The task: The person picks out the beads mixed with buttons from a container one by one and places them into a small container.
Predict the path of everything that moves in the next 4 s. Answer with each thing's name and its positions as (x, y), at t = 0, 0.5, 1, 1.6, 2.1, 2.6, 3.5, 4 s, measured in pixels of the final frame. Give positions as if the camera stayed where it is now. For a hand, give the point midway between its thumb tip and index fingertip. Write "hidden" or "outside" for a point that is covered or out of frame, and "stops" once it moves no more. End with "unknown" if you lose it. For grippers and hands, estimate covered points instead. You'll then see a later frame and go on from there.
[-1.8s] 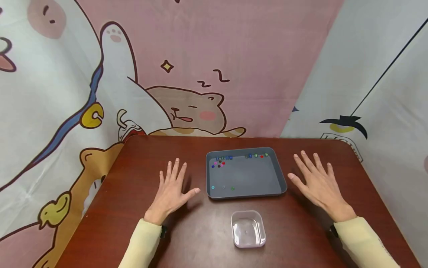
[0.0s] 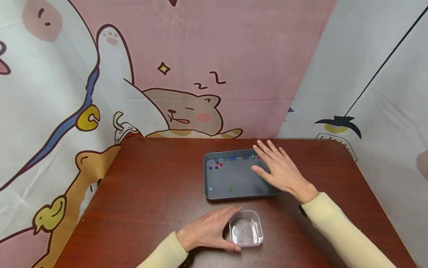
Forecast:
blue glass bead: (233, 159) (233, 159) (233, 159) (233, 159) (235, 158) (235, 161) (247, 153) (256, 162)
right hand: (259, 157) (244, 157) (240, 160) (238, 160) (238, 161) (239, 164) (249, 154) (258, 165)

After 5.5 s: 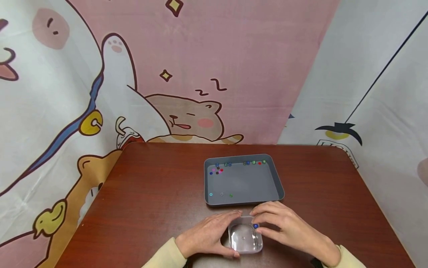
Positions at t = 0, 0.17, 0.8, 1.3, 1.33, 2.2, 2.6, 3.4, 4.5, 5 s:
blue glass bead: (255, 226) (255, 232) (253, 239) (240, 228) stops
right hand: (259, 229) (258, 236) (257, 242) (255, 241) (256, 239) (265, 166) (257, 165) (256, 165) (256, 170) (257, 172)

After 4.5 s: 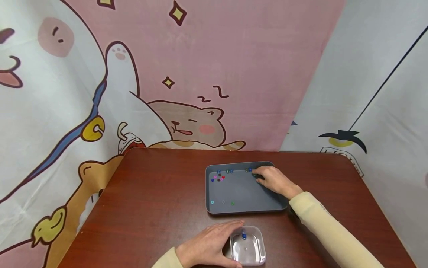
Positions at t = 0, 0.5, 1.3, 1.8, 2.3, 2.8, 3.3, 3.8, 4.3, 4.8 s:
green glass bead: hidden (256, 177) (261, 182) (266, 195) (265, 208) (261, 228) (257, 243) (253, 250) (244, 242) (244, 242)
right hand: (259, 177) (259, 178) (265, 183) (271, 195) (270, 207) (265, 227) (261, 243) (257, 251) (256, 250) (277, 205)

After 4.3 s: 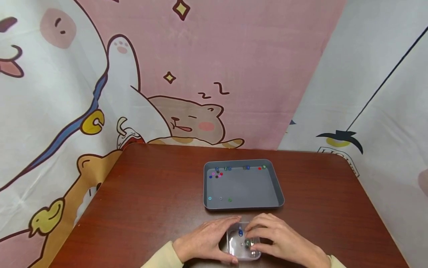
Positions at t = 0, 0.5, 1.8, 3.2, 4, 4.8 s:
left hand: (244, 239) (244, 240) (227, 175) (225, 170) (225, 176) (227, 176)
right hand: (253, 245) (274, 201) (280, 188) unknown

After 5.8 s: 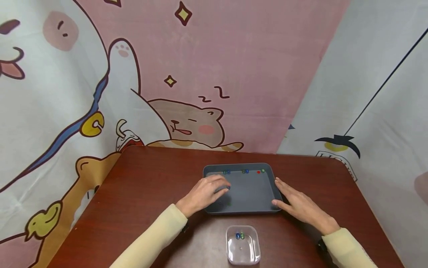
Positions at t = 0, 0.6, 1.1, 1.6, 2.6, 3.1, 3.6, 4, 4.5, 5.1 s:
blue glass bead: (229, 188) (234, 201) (240, 220) (244, 237) stops
left hand: (234, 189) (240, 204) (246, 222) (250, 239) (249, 242) (215, 192) (213, 191) unknown
right hand: (280, 192) (279, 193) (279, 193) (279, 193) (279, 192) (280, 191) (265, 175) (244, 171) (234, 173) (233, 175)

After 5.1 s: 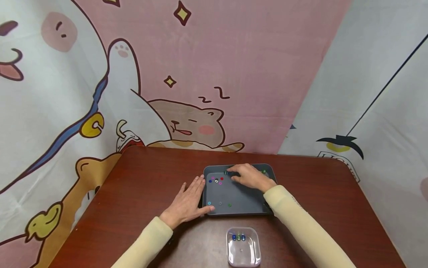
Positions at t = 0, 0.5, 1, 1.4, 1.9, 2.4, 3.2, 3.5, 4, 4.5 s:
blue glass bead: (229, 173) (230, 175) (231, 176) (231, 177) (235, 170) (243, 169) (256, 189) (256, 200) (255, 218) (251, 234)
right hand: (233, 175) (233, 177) (235, 179) (235, 178) (239, 172) (246, 171) (259, 192) (260, 203) (258, 221) (254, 237)

